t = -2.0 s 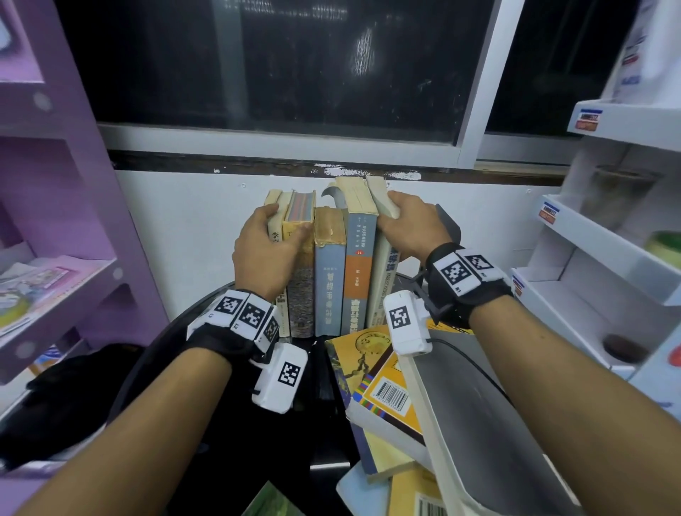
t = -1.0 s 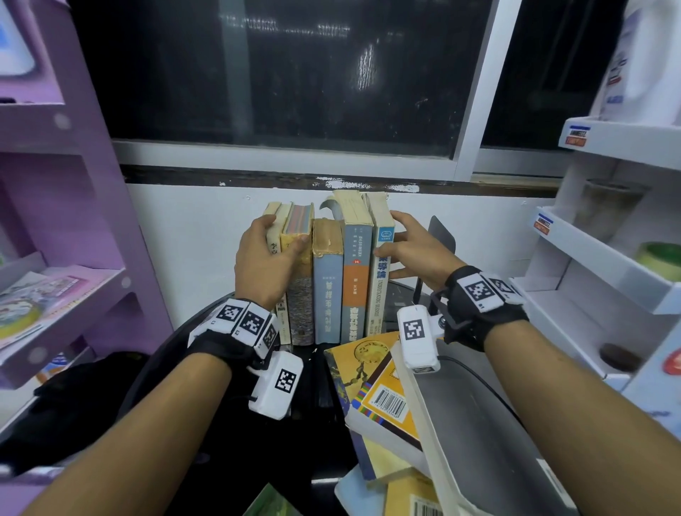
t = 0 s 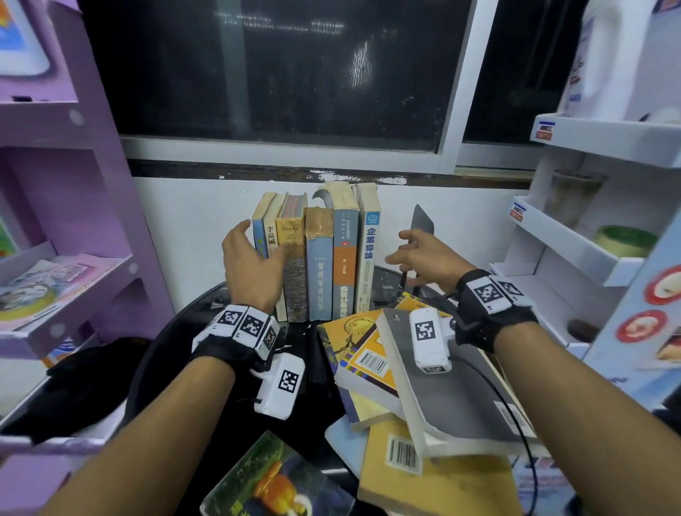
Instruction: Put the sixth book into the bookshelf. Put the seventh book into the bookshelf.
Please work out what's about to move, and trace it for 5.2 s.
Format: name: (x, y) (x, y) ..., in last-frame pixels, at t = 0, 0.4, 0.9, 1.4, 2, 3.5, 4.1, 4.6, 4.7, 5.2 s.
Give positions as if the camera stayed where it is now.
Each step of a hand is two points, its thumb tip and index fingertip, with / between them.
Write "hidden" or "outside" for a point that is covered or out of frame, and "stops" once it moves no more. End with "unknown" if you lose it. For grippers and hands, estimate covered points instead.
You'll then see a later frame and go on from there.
gray paperback book: (458, 383) (458, 383) (448, 380) (439, 378) (409, 340) (416, 327) (468, 283) (417, 236) (410, 234) (382, 243)
left hand: (281, 240)/(247, 220) (320, 277)/(287, 254) (416, 337)/(385, 323) (420, 358)/(397, 340) (377, 325)/(368, 299) (373, 276)/(367, 234) (356, 238)/(360, 213) (368, 224)/(362, 193) (366, 224)/(361, 194) (360, 225)/(364, 203)
right hand: (386, 258)/(400, 234) (410, 302)/(412, 285) (459, 359)/(474, 353) (448, 363)/(471, 361) (439, 315)/(447, 278) (438, 281)/(431, 231) (480, 239)/(477, 209) (427, 207)/(428, 175) (416, 205)/(420, 174) (376, 213)/(378, 192)

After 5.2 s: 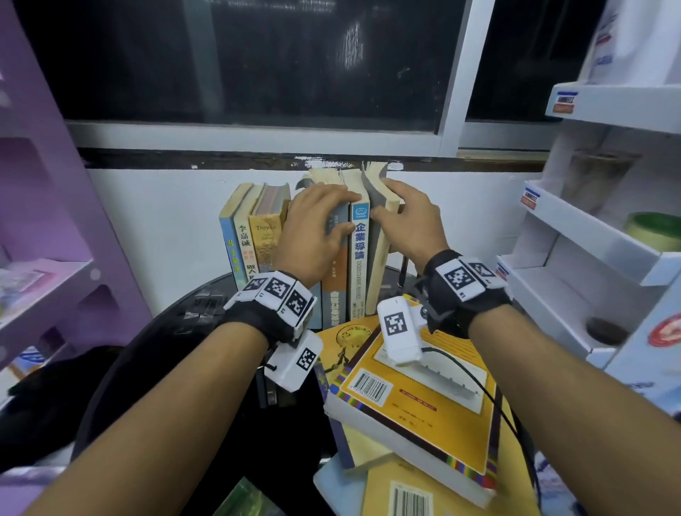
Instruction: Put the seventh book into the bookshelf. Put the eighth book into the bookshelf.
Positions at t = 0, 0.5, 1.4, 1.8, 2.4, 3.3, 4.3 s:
gray paperback book: (378, 243) (374, 251) (369, 248) (374, 248) (382, 251) (407, 256) (407, 256)
thick orange book with dark spine: (420, 394) (420, 394) (420, 394) (420, 394) (420, 394) (419, 383) (437, 389)
left hand: (352, 222)/(356, 195) (352, 221)/(354, 194) (348, 221)/(352, 195) (352, 226)/(355, 195) (338, 233)/(340, 193) (378, 334)/(368, 302) (425, 421)/(381, 390)
right hand: (370, 206)/(372, 181) (370, 234)/(366, 201) (347, 270)/(365, 212) (350, 280)/(366, 221) (362, 282)/(379, 221) (418, 324)/(423, 288) (470, 381)/(483, 366)

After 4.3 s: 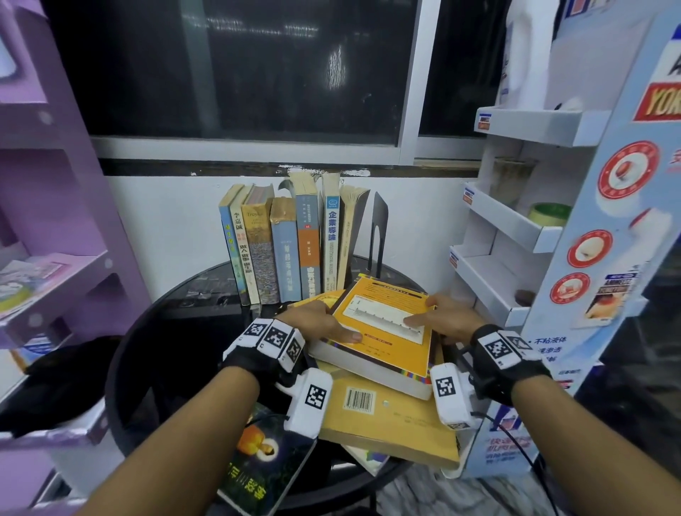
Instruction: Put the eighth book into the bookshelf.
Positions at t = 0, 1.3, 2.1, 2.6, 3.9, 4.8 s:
thick orange book with dark spine: (383, 327) (371, 283) (388, 235) (374, 224) (358, 232) (353, 229)
left hand: (370, 340)/(344, 334) (328, 299)/(325, 274) (327, 214)/(333, 193) (338, 211)/(335, 183) (346, 212)/(345, 198) (343, 212)/(339, 198)
right hand: (407, 320)/(419, 312) (405, 274)/(398, 269) (399, 211)/(413, 189) (374, 210)/(390, 189) (342, 224)/(356, 179) (344, 226)/(354, 178)

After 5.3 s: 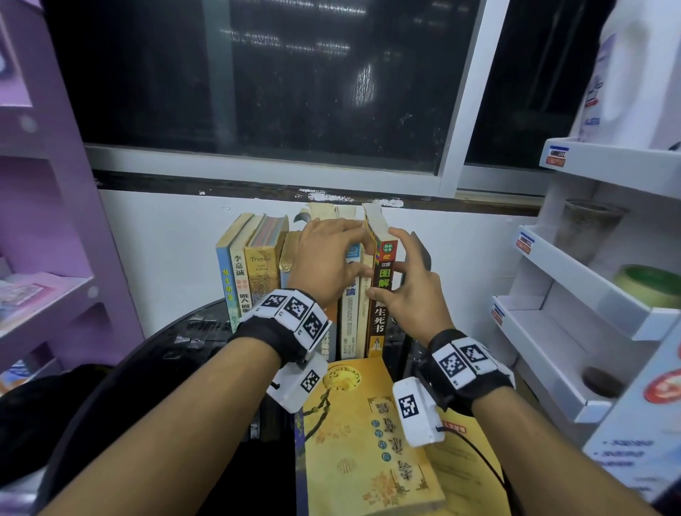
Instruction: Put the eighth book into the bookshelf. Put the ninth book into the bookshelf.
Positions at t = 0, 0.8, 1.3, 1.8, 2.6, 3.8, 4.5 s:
yellow book with purple spine: (364, 438) (364, 438) (364, 438) (364, 438) (360, 433) (349, 386) (408, 357)
left hand: (373, 264)/(369, 247) (366, 270)/(372, 244) (357, 280)/(360, 238) (335, 334)/(336, 296) (336, 419)/(311, 412) (304, 371)/(300, 308) (394, 360)/(387, 303)
right hand: (367, 290)/(389, 229) (371, 288)/(392, 225) (376, 298)/(403, 228) (383, 334)/(389, 289) (372, 414)/(388, 415) (393, 373)/(393, 350) (422, 301)/(446, 286)

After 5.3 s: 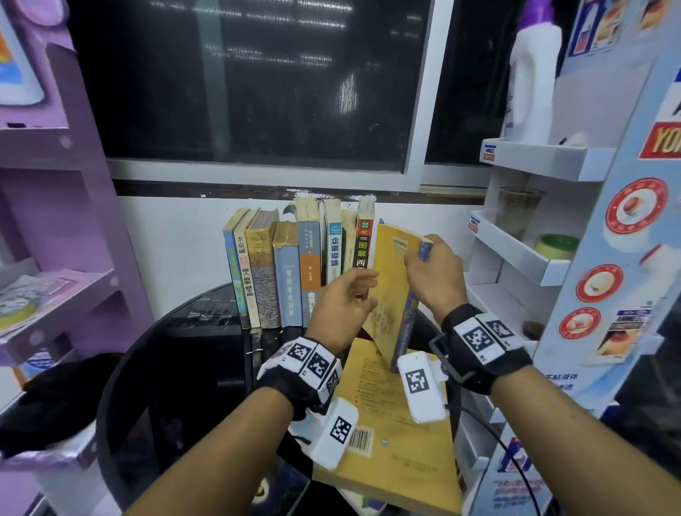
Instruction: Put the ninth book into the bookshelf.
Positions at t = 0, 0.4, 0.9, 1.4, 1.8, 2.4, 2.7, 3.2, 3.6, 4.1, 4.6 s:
yellow book with purple spine: (397, 293) (390, 266) (366, 255) (357, 258) (357, 259) (355, 261) (354, 261) (353, 259) (351, 260) (351, 266) (351, 297)
left hand: (379, 299)/(379, 271) (338, 237)/(332, 207) (330, 246)/(329, 210) (328, 243)/(331, 212) (329, 244)/(332, 212) (329, 245)/(331, 213) (328, 245)/(330, 213) (328, 245)/(332, 212) (329, 246)/(331, 213) (315, 251)/(321, 222) (309, 308)/(315, 284)
right hand: (412, 248)/(408, 249) (406, 234)/(402, 222) (369, 238)/(369, 218) (359, 242)/(362, 228) (351, 258)/(360, 226) (356, 265)/(362, 226) (359, 267)/(360, 235) (361, 274)/(363, 236) (361, 275)/(365, 236) (361, 279)/(371, 250) (360, 307)/(363, 281)

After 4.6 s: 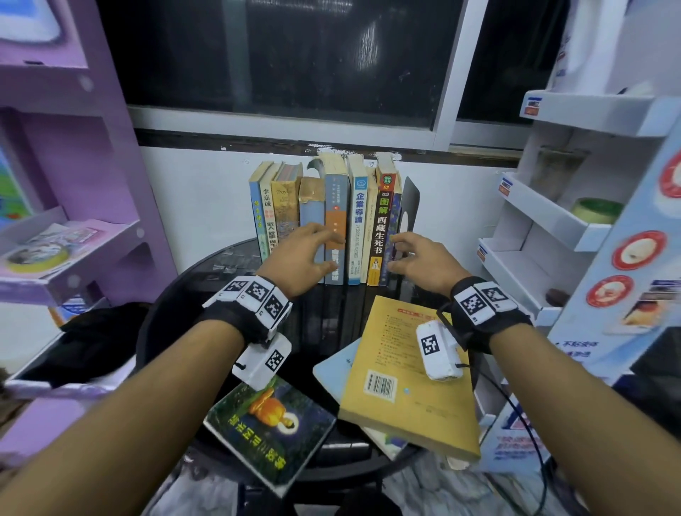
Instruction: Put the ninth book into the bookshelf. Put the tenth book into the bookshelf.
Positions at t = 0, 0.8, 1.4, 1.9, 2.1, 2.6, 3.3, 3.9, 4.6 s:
thin light blue book with colorful art: (340, 378) (344, 375) (360, 386) (342, 378) (335, 370) (320, 316) (337, 295) (375, 279) (408, 251)
large mustard yellow book: (413, 375) (406, 377) (424, 367) (413, 362) (413, 362) (419, 376) stops
left hand: (335, 262)/(342, 239) (338, 379)/(336, 336) (331, 385)/(327, 359) (308, 348)/(305, 347) (302, 333)/(303, 332) (283, 278)/(285, 275) (305, 262)/(302, 250) (365, 269)/(370, 259) (397, 248)/(399, 239)
right hand: (386, 263)/(389, 238) (355, 347)/(353, 322) (384, 391)/(368, 356) (376, 381)/(361, 346) (373, 380)/(360, 345) (346, 328)/(359, 305) (361, 307)/(358, 278) (389, 271)/(390, 258) (429, 230)/(442, 223)

